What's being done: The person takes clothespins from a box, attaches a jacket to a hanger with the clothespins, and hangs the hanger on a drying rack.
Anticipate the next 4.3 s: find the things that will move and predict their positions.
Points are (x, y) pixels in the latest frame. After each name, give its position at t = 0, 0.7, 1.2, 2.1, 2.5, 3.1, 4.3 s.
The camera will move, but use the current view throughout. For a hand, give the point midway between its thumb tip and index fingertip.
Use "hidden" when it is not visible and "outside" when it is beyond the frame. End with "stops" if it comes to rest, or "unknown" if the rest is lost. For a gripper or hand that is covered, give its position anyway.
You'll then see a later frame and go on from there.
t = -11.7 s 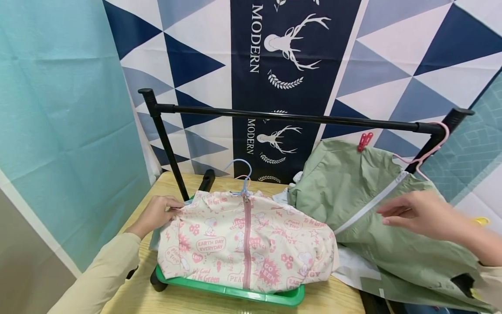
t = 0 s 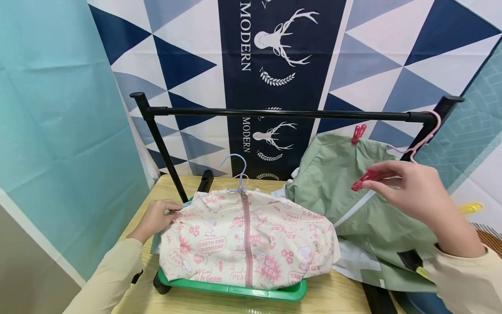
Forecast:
red clothespin: (364, 181) (306, 180) (280, 181) (229, 186) (207, 191) stops
right hand: (373, 180) (314, 178) (288, 178) (236, 183) (214, 186) (211, 187) (215, 189)

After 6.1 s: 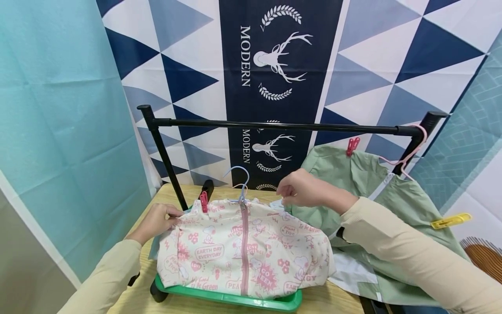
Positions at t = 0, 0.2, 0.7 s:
right hand: (289, 199) (305, 198) (339, 196)

